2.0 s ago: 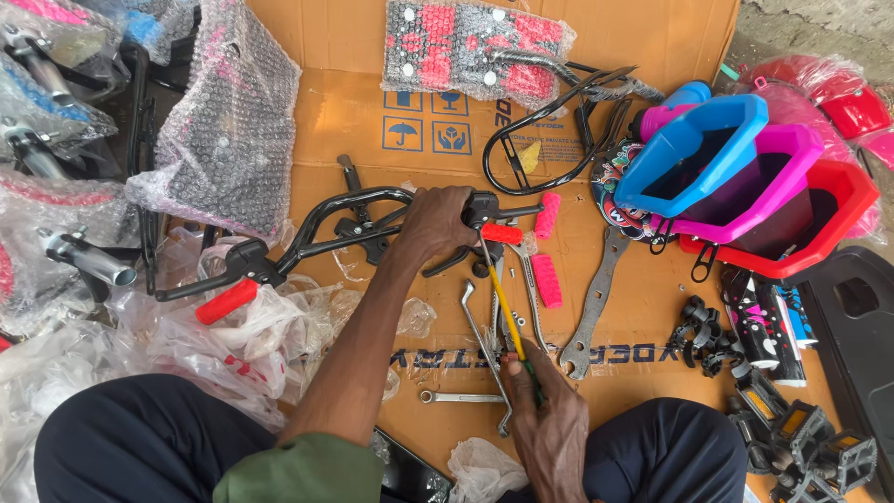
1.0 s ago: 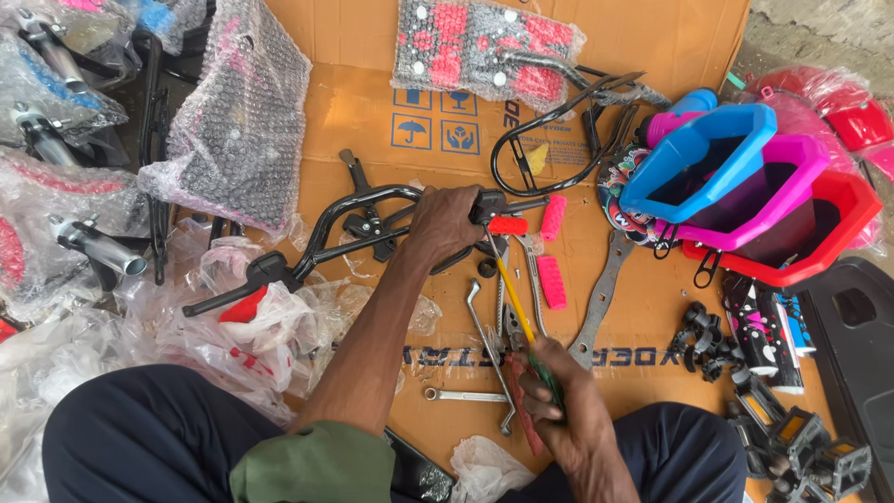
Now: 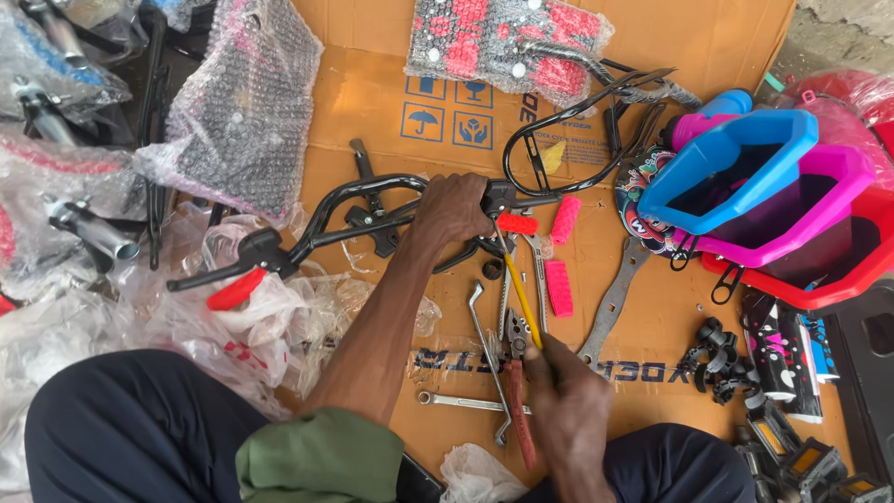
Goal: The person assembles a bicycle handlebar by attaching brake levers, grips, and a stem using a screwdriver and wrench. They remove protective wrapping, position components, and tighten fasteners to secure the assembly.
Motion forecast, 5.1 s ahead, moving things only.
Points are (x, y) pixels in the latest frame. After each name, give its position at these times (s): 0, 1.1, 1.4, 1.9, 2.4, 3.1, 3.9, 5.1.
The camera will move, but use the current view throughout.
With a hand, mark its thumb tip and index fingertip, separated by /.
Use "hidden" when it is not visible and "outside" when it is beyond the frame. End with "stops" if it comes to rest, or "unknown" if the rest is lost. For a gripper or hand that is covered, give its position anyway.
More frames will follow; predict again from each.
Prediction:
black handlebar with red-trimmed brake levers: (370, 210) (370, 208) (367, 205) (371, 206) (369, 206) (370, 206) (459, 205) hidden
yellow screwdriver with green handle: (528, 310) (532, 309) (528, 304) (532, 306) (535, 306) (543, 310) (615, 311) (615, 311)
left hand: (486, 238)/(473, 213) (482, 235)/(472, 218) (483, 233)/(471, 212) (483, 229)/(472, 209) (483, 231)/(472, 209) (481, 229)/(471, 210) (553, 343)/(569, 323) (388, 325)/(407, 274)
right hand: (549, 351)/(554, 344) (542, 337)/(550, 342) (546, 333)/(534, 347) (560, 340)/(550, 338) (543, 347)/(551, 319) (561, 333)/(541, 346) (578, 382)/(659, 351) (704, 467)/(718, 457)

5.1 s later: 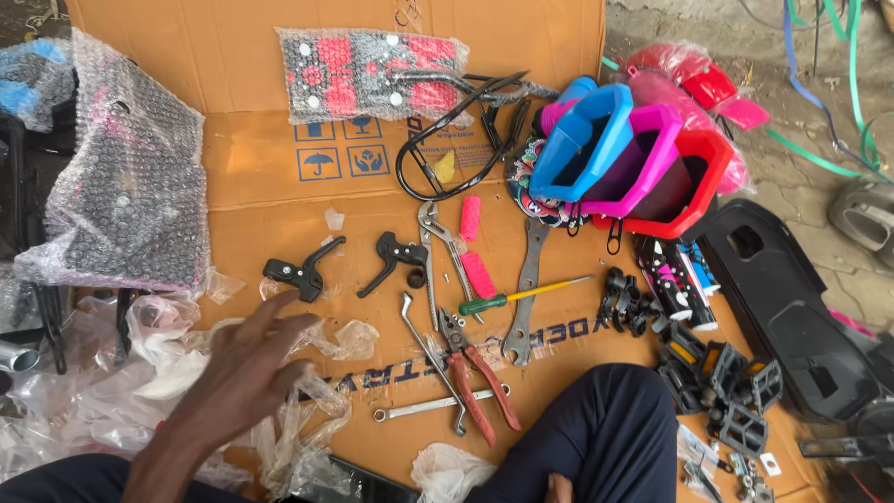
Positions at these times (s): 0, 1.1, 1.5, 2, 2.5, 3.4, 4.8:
black U-shaped metal carrier frame: (451, 142) (427, 124) (248, 85) (233, 135) (292, 163) stops
black handlebar with crossbar and stem, no levers: (478, 89) (478, 89) (478, 89) (478, 89) (463, 93) (291, 253) (330, 287)
black brake lever: (300, 274) (275, 236) (258, 248) (273, 246) (262, 269) stops
clear plastic wrapping strip: (511, 94) (511, 94) (511, 94) (511, 94) (501, 78) (370, 326) (411, 200)
left hand: (311, 370)/(320, 314) (296, 273)/(288, 255) (299, 266)/(251, 227) (202, 228)/(178, 236) (144, 241)/(173, 229) (193, 197)/(242, 197) (365, 289)/(343, 282)
right hand: (632, 409)/(642, 396) (437, 115)/(453, 110) (279, 101)/(297, 102) (341, 135)/(347, 111) (443, 91)/(462, 93) (371, 233)/(344, 215) (497, 285)/(495, 264)

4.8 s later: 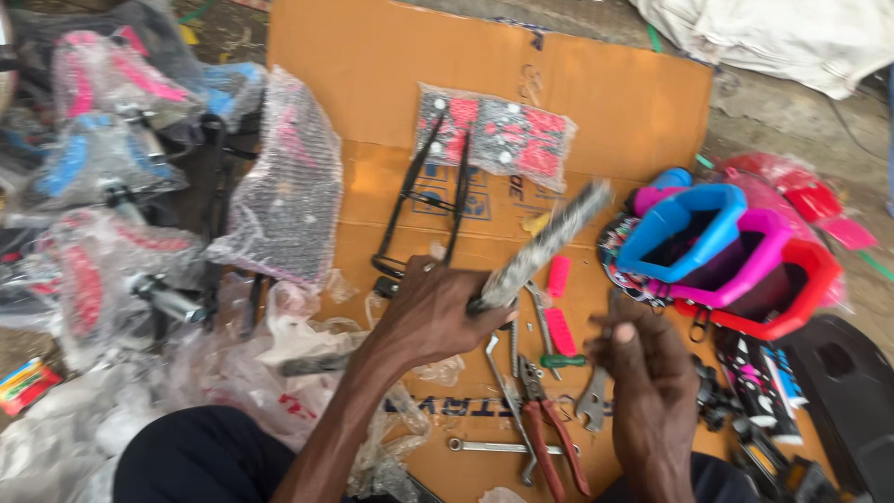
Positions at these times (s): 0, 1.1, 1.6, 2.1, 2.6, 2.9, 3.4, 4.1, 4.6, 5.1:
black handlebar with crossbar and stem, no levers: (454, 310) (421, 322) (408, 328) (411, 320) (417, 318) (419, 318) (424, 319) (434, 325) (437, 327) (441, 320)
clear plastic wrapping strip: (542, 249) (520, 321) (508, 351) (519, 340) (519, 327) (535, 326) (537, 345) (551, 313) (546, 321) (532, 305)
left hand: (508, 315)/(483, 306) (443, 351)/(445, 347) (419, 356)/(427, 354) (421, 354)/(443, 339) (434, 351)/(432, 344) (442, 349)/(440, 342) (446, 347)/(440, 340) (457, 356)/(456, 345) (456, 356)/(451, 348) (461, 358)/(464, 332)
right hand: (620, 334)/(615, 317) (577, 310)/(581, 309) (697, 290)/(691, 302) (572, 337)/(565, 336) (586, 331)/(583, 334) (594, 365)/(578, 367) (571, 394)/(567, 389) (569, 313)/(564, 301) (567, 302)/(563, 301) (552, 316)/(540, 296)

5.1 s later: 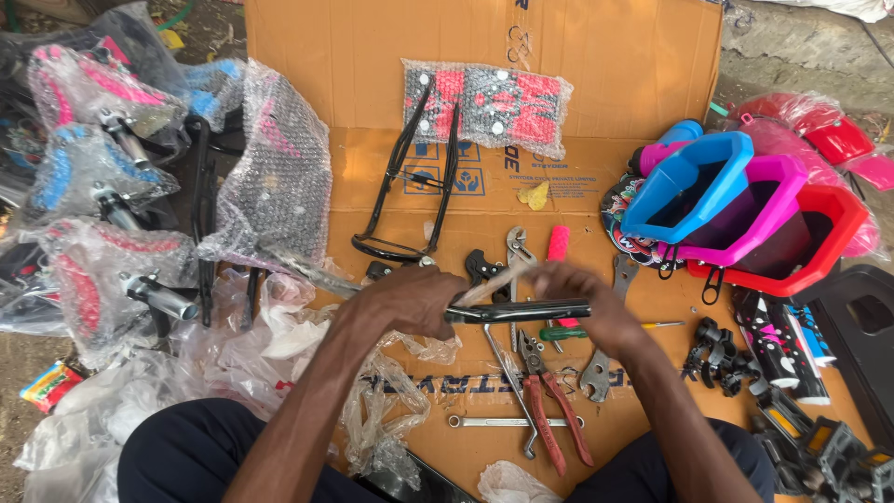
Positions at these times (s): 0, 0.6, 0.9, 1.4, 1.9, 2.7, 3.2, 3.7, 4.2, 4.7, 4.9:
black handlebar with crossbar and stem, no levers: (416, 305) (425, 277) (409, 272) (400, 265) (401, 259) (432, 247) (422, 247) (435, 256) (438, 248) (402, 262) (407, 250)
clear plastic wrapping strip: (496, 284) (434, 260) (423, 269) (425, 277) (438, 267) (438, 275) (438, 253) (429, 303) (451, 285) (504, 289) (515, 304)
left hand: (443, 340)/(447, 315) (456, 291)/(448, 234) (445, 267)/(417, 260) (416, 242)/(404, 252) (426, 236)/(402, 235) (444, 208)/(434, 228) (422, 202)/(421, 220) (412, 188)/(422, 220) (422, 194)/(421, 217) (383, 200)/(396, 216) (404, 200)/(409, 211)
right hand: (533, 293)/(523, 273) (432, 318)/(435, 262) (411, 283)/(422, 254) (437, 281)/(448, 263) (441, 264)/(444, 265) (456, 274)/(454, 233) (442, 269)/(442, 245) (446, 309)/(434, 285) (441, 295)/(453, 279) (547, 285)/(555, 279) (544, 299)/(540, 290)

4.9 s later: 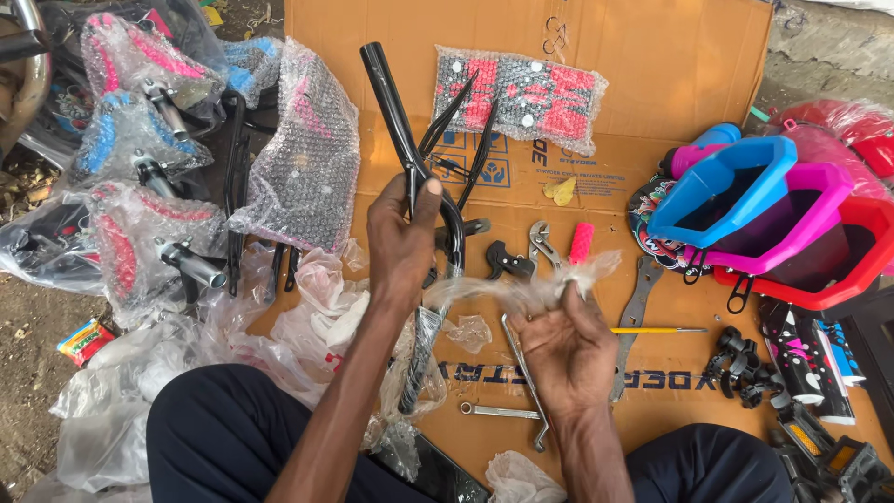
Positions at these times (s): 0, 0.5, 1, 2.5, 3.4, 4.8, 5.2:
black handlebar with crossbar and stem, no levers: (436, 231) (425, 218) (386, 185) (334, 204) (358, 196) (390, 161) (374, 170)
clear plastic wrapping strip: (538, 289) (512, 298) (464, 327) (507, 277) (506, 277) (507, 313) (477, 357)
left hand: (437, 182)/(440, 193) (423, 173)/(425, 174) (303, 156)/(330, 153) (302, 165)/(293, 177) (295, 140)/(305, 147) (356, 123)/(364, 94) (333, 156)/(363, 136)
right hand: (567, 286)/(564, 278) (551, 311)/(555, 298) (494, 414)/(457, 405) (539, 292)/(537, 273) (493, 281)/(487, 276) (503, 296)/(492, 300) (476, 302)/(481, 318)

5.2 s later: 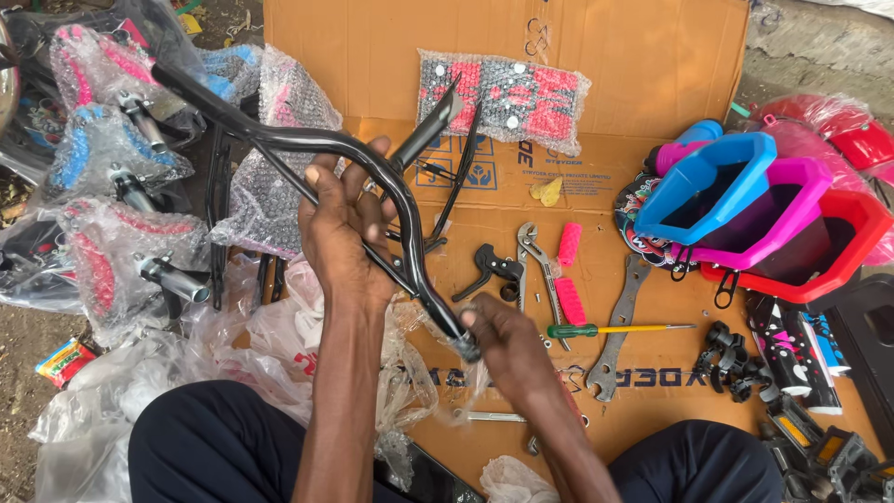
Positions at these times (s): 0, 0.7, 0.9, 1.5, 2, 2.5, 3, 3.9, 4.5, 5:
black handlebar with crossbar and stem, no levers: (356, 179) (317, 155) (329, 165) (337, 175) (256, 151) (209, 192) (226, 223) (293, 221) (420, 181) (410, 228)
clear plastic wrapping strip: (467, 366) (493, 305) (478, 339) (469, 433) (459, 316) hidden hidden hidden hidden hidden
crumpled clear plastic scraps: (401, 380) (401, 380) (401, 380) (401, 380) (401, 380) (350, 405) (303, 427) (253, 369) stops
left hand: (313, 167)/(344, 145) (253, 135)/(294, 110) (273, 137)/(307, 118) (292, 144)/(326, 136) (213, 132)/(249, 125) (180, 182)/(211, 173) (205, 195)/(216, 205) (227, 202)/(280, 182) (371, 198)/(394, 202) (362, 231)/(370, 235)
right hand: (464, 311)/(470, 326) (483, 325)/(480, 291) (457, 352)/(451, 316) (513, 438)/(499, 424) (455, 325)/(469, 311) (291, 410)/(304, 381) (317, 389)/(318, 373) (328, 429)/(313, 416) (462, 313)/(470, 304) (466, 347)/(456, 339)

